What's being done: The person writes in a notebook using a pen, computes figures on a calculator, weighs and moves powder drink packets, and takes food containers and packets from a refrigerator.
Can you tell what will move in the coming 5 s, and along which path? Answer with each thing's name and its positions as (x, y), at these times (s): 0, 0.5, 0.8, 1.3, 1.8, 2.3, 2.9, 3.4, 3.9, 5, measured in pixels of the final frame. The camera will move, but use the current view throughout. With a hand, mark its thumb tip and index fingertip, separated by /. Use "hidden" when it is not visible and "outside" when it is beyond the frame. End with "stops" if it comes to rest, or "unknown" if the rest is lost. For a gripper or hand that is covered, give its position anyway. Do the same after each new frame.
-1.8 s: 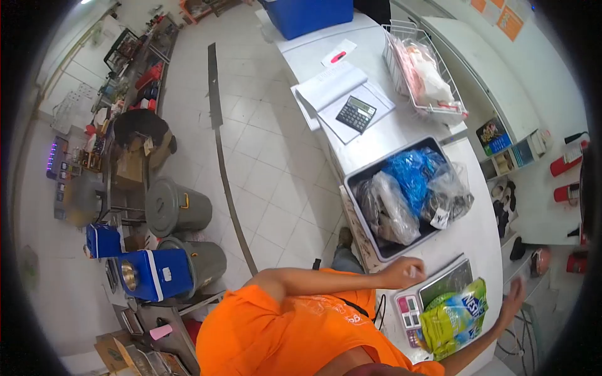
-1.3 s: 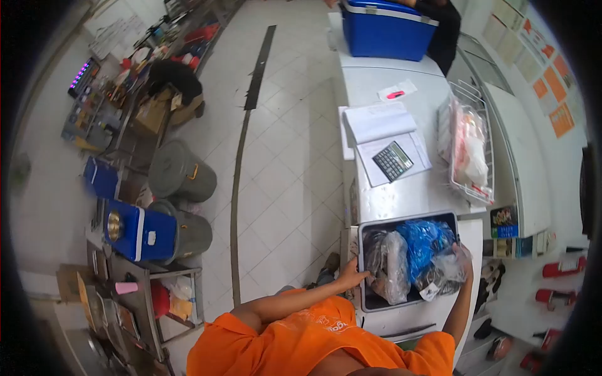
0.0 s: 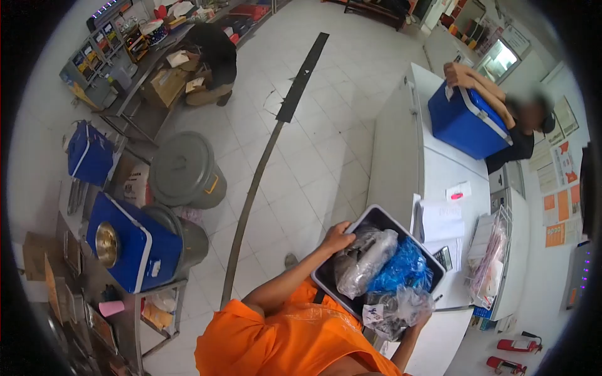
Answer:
gray tub of plastic bags: (378, 269) (290, 127) (237, 81) (180, 84) (161, 108) (158, 113) (148, 113) stops
pen: (437, 299) (362, 130) (293, 66) hidden hidden hidden hidden (192, 128) hidden hidden
left hand: (352, 237)/(353, 230) (250, 129)/(251, 128) (204, 95)/(202, 101) (164, 95)/(161, 100) (152, 104)/(151, 110) (153, 110)/(150, 112) (183, 123)/(179, 122) (238, 131)/(231, 139) (303, 213)/(304, 224) outside
right hand: (417, 297)/(419, 293) (352, 140)/(355, 141) (286, 75)/(287, 79) (213, 80)/(214, 81) (185, 108)/(185, 110) (169, 121)/(169, 122) (167, 113)/(167, 114) (195, 129)/(201, 127) (204, 203)/(208, 198) outside

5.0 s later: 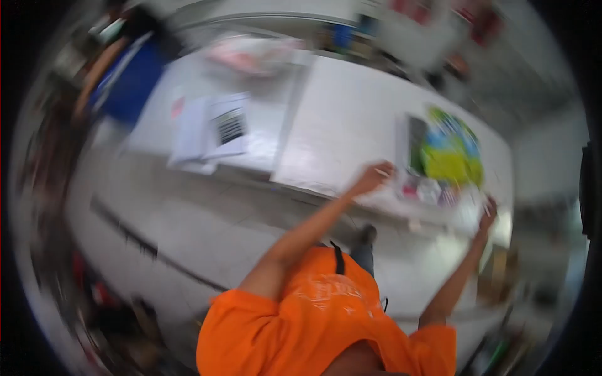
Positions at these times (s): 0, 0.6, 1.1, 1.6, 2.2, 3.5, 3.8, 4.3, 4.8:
bunch of green Nestea packets: (451, 150) (448, 148) (433, 188) (284, 267) (141, 296) (140, 368) outside outside (143, 365)
left hand: (384, 181)/(389, 173) (442, 148)/(434, 147) (418, 202)/(411, 195) (259, 302)/(254, 288) (147, 319)/(149, 317) (147, 375)/outside outside outside (149, 374)/(154, 373)
right hand: (483, 206)/(486, 195) (473, 146)/(462, 147) (460, 170)/(456, 164) (310, 235)/(311, 226) (127, 277)/(129, 273) (128, 364)/(129, 362) (130, 374)/(131, 372) (130, 375)/(133, 373) (132, 362)/(134, 359)

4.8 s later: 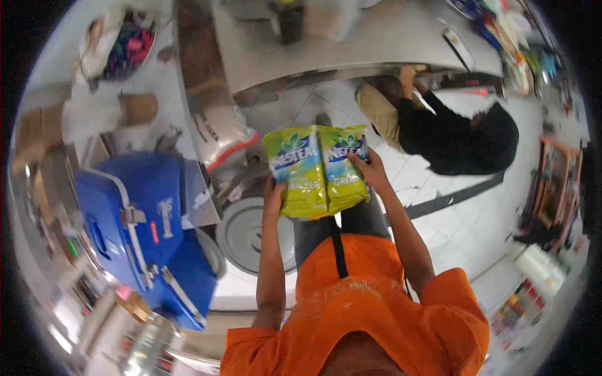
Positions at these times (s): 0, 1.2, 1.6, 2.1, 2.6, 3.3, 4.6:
bunch of green Nestea packets: (317, 171) (297, 68) stops
pen: hidden hidden hidden (402, 258) (359, 319) (348, 321) (278, 160)
left hand: (284, 183)/(279, 172) (285, 81)/(280, 82) (300, 123)/(291, 122) (303, 238)/(302, 232) (324, 263)/(326, 256) (296, 282)/(296, 278) (269, 159)/(274, 154)
right hand: (351, 155)/(353, 148) (319, 48)/(319, 41) (338, 107)/(343, 103) (396, 262)/(395, 260) (355, 319)/(353, 316) (344, 324)/(343, 321) (274, 131)/(274, 132)

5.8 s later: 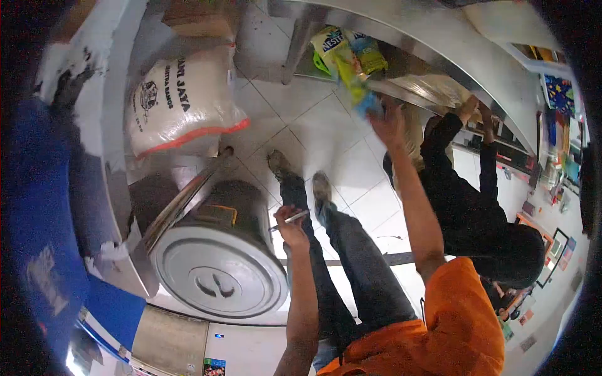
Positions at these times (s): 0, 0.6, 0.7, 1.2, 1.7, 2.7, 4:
single green drink packet: (356, 85) (340, 68) (340, 68) hidden hidden hidden hidden
pen: (290, 220) (311, 284) (311, 315) (237, 372) outside hidden hidden
left hand: (274, 215)/(286, 209) (293, 281)/(307, 271) (292, 314)/(308, 302) (236, 374)/(240, 370) outside (155, 363)/(156, 361) (91, 334)/(92, 331)
right hand: (363, 113)/(373, 98) (360, 115)/(361, 96) (360, 179)/(360, 160) (379, 288)/(380, 284) (235, 332)/(241, 329) (98, 313)/(100, 311) (54, 321)/(54, 319)

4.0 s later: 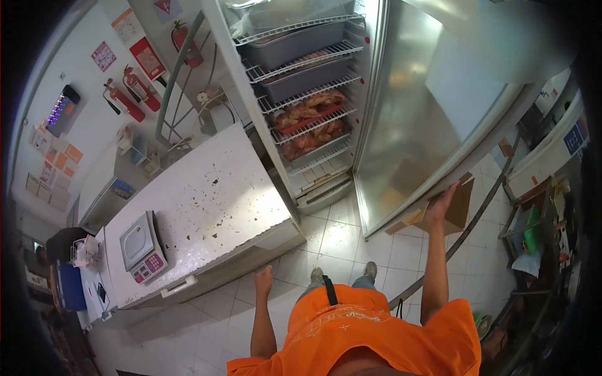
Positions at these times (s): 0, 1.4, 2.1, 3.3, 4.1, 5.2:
glass refrigerator door with paper sheets: (433, 118) (309, 74) (304, 49) stops
glass refrigerator door: hidden (427, 73) (446, 65) (473, 107) stops
gray tub of sauce packets: hidden hidden (406, 34) (398, 38) (425, 52) (386, 173)
left hand: (269, 267)/(270, 277) (355, 304)/(357, 311) (340, 242)/(344, 251) (393, 138)/(398, 144) (404, 43)/(404, 43) (376, 203)/(362, 197)
right hand: (451, 185)/(448, 173) (384, 62)/(400, 47) (431, 86)/(445, 81) (407, 36)/(406, 38) (451, 48)/(453, 49) (451, 163)/(441, 155)

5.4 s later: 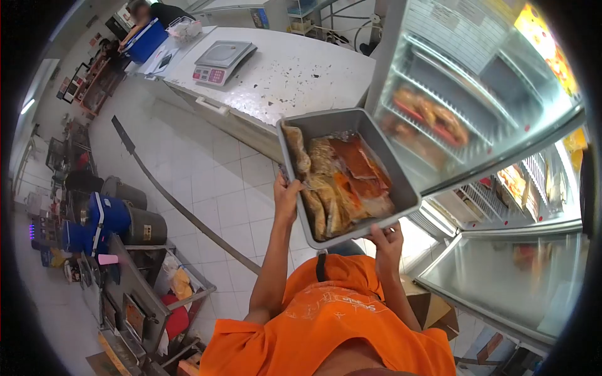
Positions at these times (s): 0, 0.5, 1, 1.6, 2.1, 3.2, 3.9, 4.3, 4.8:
pen: hidden hidden (261, 180) (291, 212) (349, 236) (190, 132) (165, 62) (160, 59) (180, 49)
glass refrigerator door: (508, 280) (508, 280) (508, 280) (524, 289) (546, 262) (277, 85) hidden hidden hidden
gray tub of sauce packets: (346, 177) (322, 115) (321, 81) stops
black calculator: hidden (165, 61) (165, 61) (165, 61) (165, 61) (165, 61) (165, 61) (163, 60) (178, 57)
left hand: (301, 183)/(300, 169) (286, 111)/(279, 106) (269, 177)/(267, 178) (298, 216)/(297, 219) (353, 238)/(352, 237) (188, 128)/(195, 129) (150, 102)/(155, 105) (145, 81)/(146, 83) (151, 69)/(152, 71)
right hand: (378, 225)/(383, 219) (326, 144)/(330, 141) (374, 204)/(372, 198) (520, 338)/(524, 330) (520, 280)/(520, 275) (194, 141)/(196, 142) (162, 70)/(168, 67) (162, 66)/(164, 58) (176, 61)/(179, 51)

